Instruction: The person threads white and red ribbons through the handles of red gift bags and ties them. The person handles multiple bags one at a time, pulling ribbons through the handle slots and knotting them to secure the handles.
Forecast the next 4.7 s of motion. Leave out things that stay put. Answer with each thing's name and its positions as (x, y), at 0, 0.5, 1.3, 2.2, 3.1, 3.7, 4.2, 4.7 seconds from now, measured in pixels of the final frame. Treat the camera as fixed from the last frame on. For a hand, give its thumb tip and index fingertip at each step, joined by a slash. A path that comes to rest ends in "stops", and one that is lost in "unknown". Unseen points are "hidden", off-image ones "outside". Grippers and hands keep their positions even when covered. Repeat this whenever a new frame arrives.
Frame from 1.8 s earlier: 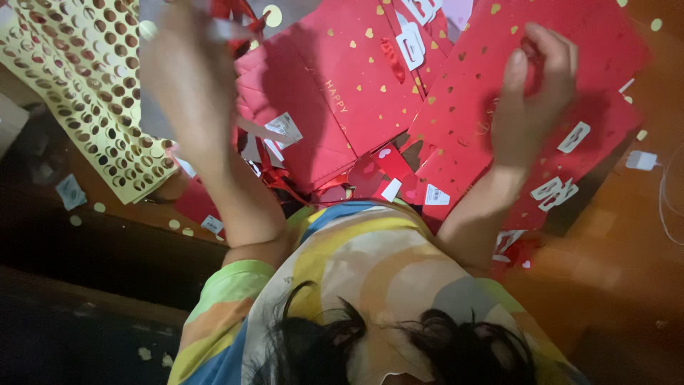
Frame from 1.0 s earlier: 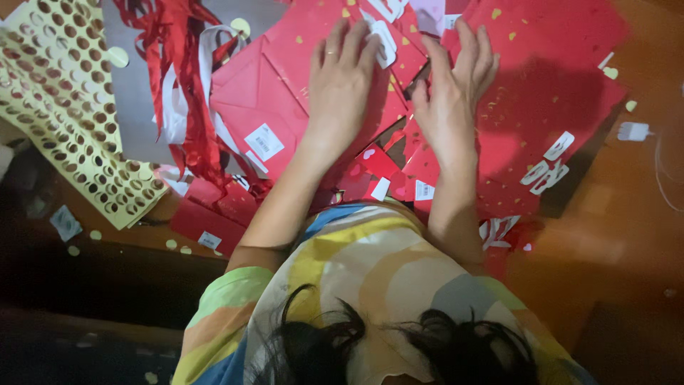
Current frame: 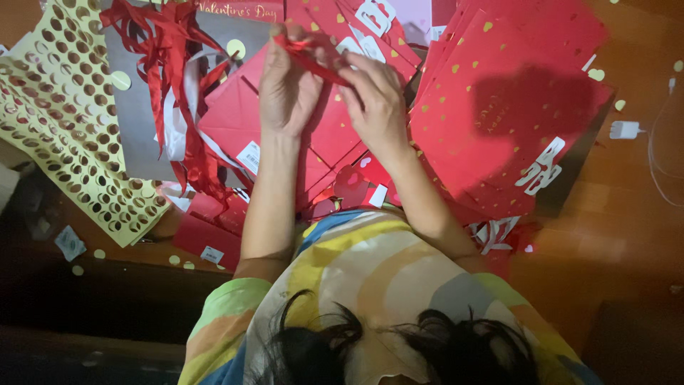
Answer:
red gift bag with gold hearts: (315, 86) (315, 86) (299, 81) (290, 91) (285, 66) (286, 71) stops
red ribbon handle: (312, 62) (359, 59) (369, 37) (362, 44) (325, 38) (325, 50) (319, 51) (290, 48)
left hand: (284, 50)/(291, 40) (335, 71)/(349, 53) (361, 97)/(362, 82) (347, 89)/(342, 76) (346, 76)/(341, 76) (345, 76)/(343, 74) (328, 66)/(309, 49) (361, 51)/(361, 13)
right hand: (345, 89)/(347, 70) (361, 89)/(355, 74) (368, 82)/(368, 68) (370, 99)/(365, 75) (362, 83)/(363, 75) (368, 83)/(369, 77) (379, 68)/(381, 57) (377, 78)/(385, 52)

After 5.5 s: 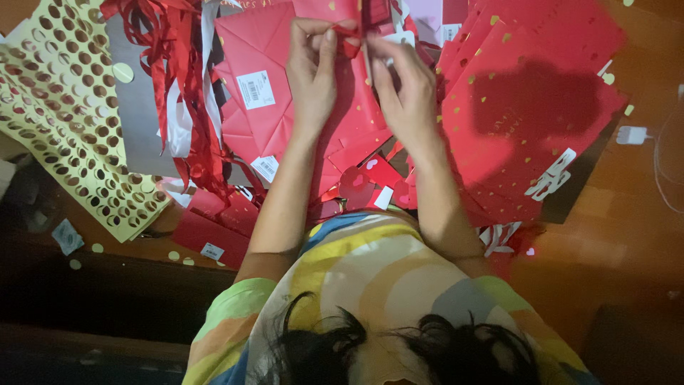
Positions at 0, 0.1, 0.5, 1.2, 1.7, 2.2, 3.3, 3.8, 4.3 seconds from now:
red gift bag with gold hearts: (299, 75) (298, 75) (299, 76) (303, 78) (306, 79) (312, 77) (287, 89) stops
red ribbon handle: hidden hidden hidden hidden hidden hidden hidden (348, 83) (353, 41)
left hand: (328, 32)/(331, 32) (335, 32)/(337, 30) (351, 46)/(354, 24) (355, 47)/(355, 43) (360, 50)/(356, 38) (363, 44)/(360, 40) (359, 83)/(338, 72) (377, 78)/(373, 75) (370, 82)/(377, 66)
right hand: (380, 59)/(371, 39) (378, 47)/(370, 13) (374, 35)/(377, 28) (376, 40)/(379, 35) (381, 44)/(382, 39) (395, 37)/(387, 19) (384, 85)/(378, 72) (374, 90)/(380, 69) (393, 85)/(394, 57)

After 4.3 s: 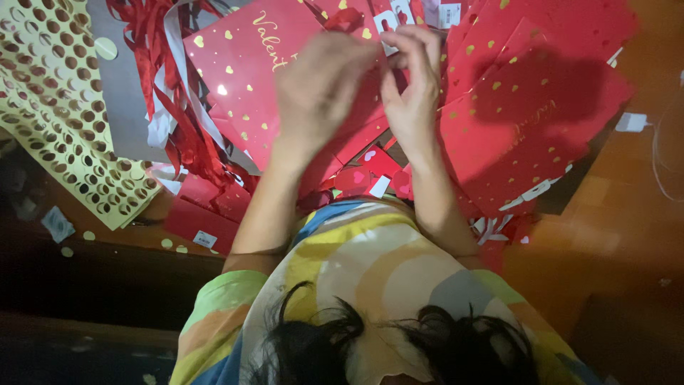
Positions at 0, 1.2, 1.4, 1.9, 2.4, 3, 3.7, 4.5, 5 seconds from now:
red gift bag with gold hearts: (280, 70) (284, 56) (283, 55) (284, 56) (285, 55) (283, 53) (293, 55) stops
red ribbon handle: (342, 20) (334, 23) (333, 16) (346, 16) (353, 26) (344, 39) (333, 54) (333, 31) (336, 29)
heart-shaped gift tag: (341, 18) (341, 18) (341, 18) (341, 18) (341, 18) (338, 53) (334, 83) (344, 115) (344, 115)
left hand: (361, 65)/(367, 48) (359, 66)/(360, 44) (364, 63)/(359, 51) (362, 67)/(359, 53) (361, 63)/(358, 58) (361, 18)/outside outside/(317, 0) (348, 26)/(343, 19) (346, 21)/(344, 17)
right hand: (387, 69)/(388, 39) (380, 69)/(374, 52) (379, 64)/(371, 47) (385, 66)/(382, 61) (386, 61)/(384, 60) (380, 51)/(384, 41) (388, 47)/(391, 51) (378, 30)/outside (379, 17)/(378, 7)

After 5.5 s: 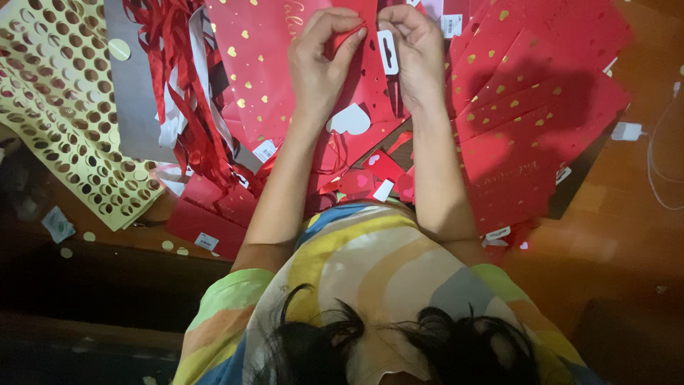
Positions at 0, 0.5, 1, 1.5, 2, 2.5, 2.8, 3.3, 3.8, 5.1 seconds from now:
red gift bag with gold hearts: (301, 59) (303, 62) (459, 91) (590, 99) (548, 88) stops
red gift bag with gold hearts: hidden hidden hidden (362, 56) (349, 57) (310, 60) (305, 57) (304, 63) (304, 65) (311, 68)
red ribbon handle: (344, 38) (314, 15) (158, 106) hidden hidden hidden hidden hidden hidden hidden
red ribbon handle: hidden hidden hidden hidden hidden (390, 32) (380, 23) (363, 17) (364, 34) (364, 38)
left hand: (360, 32)/(354, 23) (316, 12)/(315, 9) (15, 17)/(15, 4) (349, 65)/(331, 14) (408, 134)/(402, 41) (386, 81)/(367, 33) (389, 55)/(382, 46) (362, 26)/(356, 22) (383, 73)/(377, 55) (379, 80)/(381, 56)
right hand: (380, 19)/(376, 16) (380, 24)/outside (550, 49)/(582, 30) (610, 115)/(628, 104) (545, 63)/(554, 47) (405, 47)/(411, 13) (397, 58)/(403, 20) (380, 72)/(379, 50) (397, 61)/(402, 31) (391, 79)/(392, 70)

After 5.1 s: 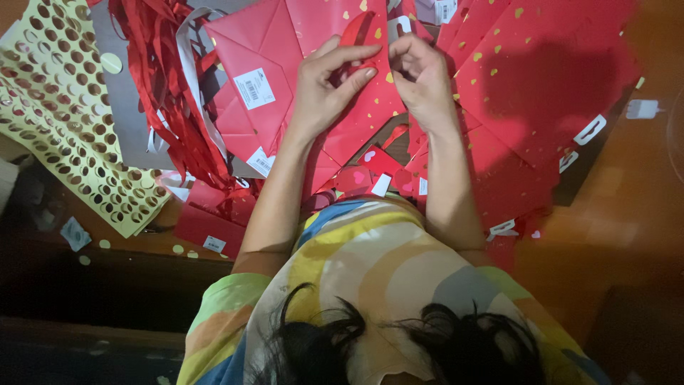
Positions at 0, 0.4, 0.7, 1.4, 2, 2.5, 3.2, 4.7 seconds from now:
red gift bag with gold hearts: (305, 66) (305, 69) (307, 69) (304, 74) (310, 76) (313, 77) (315, 76) (305, 42)
red ribbon handle: (355, 32) (360, 35) (354, 33) (359, 70) (341, 86) (344, 56) (351, 40) hidden
left hand: (373, 74)/(373, 49) (367, 70)/(370, 64) (354, 56)/(356, 53) (317, 4)/(324, 8) (349, 38)/(343, 17) (372, 49)/(365, 45) (351, 38)/(347, 42) (364, 44)/(359, 47)
right hand: (387, 72)/(387, 62) (398, 74)/(398, 68) (403, 52)/(398, 44) (387, 46)/(389, 41) (378, 45)/(376, 18) (390, 32)/(394, 27) (406, 15)/(387, 19) (379, 70)/(384, 33)

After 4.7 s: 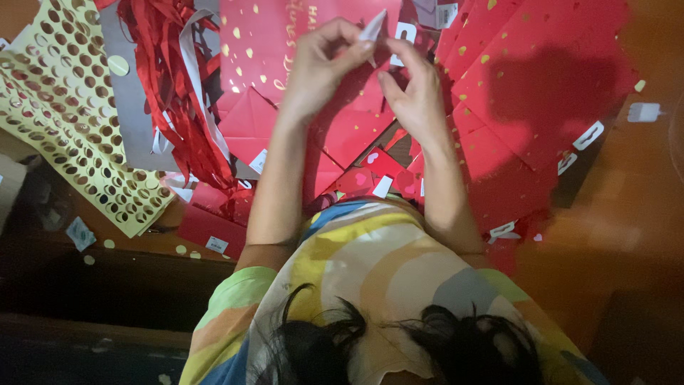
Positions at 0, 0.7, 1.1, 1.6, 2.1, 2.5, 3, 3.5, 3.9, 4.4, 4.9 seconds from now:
white ribbon handle: (372, 29) (356, 26) (346, 27) (344, 23) (345, 22) (347, 23) (349, 24) (350, 23) (357, 21) (361, 21) (372, 19)
left hand: (365, 47)/(361, 50) (397, 76)/(383, 41) (375, 63)/(366, 57) (372, 68)/(364, 49) (370, 63)/(363, 56) (370, 64)/(363, 58) (366, 63)/(360, 59) (364, 64)/(361, 55) (360, 61)/(371, 49) (360, 59)/(374, 45) (382, 30)/(353, 4)
right hand: (380, 73)/(386, 36) (404, 69)/(405, 20) (399, 65)/(418, 17) (385, 64)/(383, 42) (391, 66)/(389, 44) (396, 55)/(392, 40) (395, 65)/(390, 44) (389, 71)/(388, 45) (388, 68)/(385, 43) (392, 53)/(397, 24) (386, 53)/(398, 44)

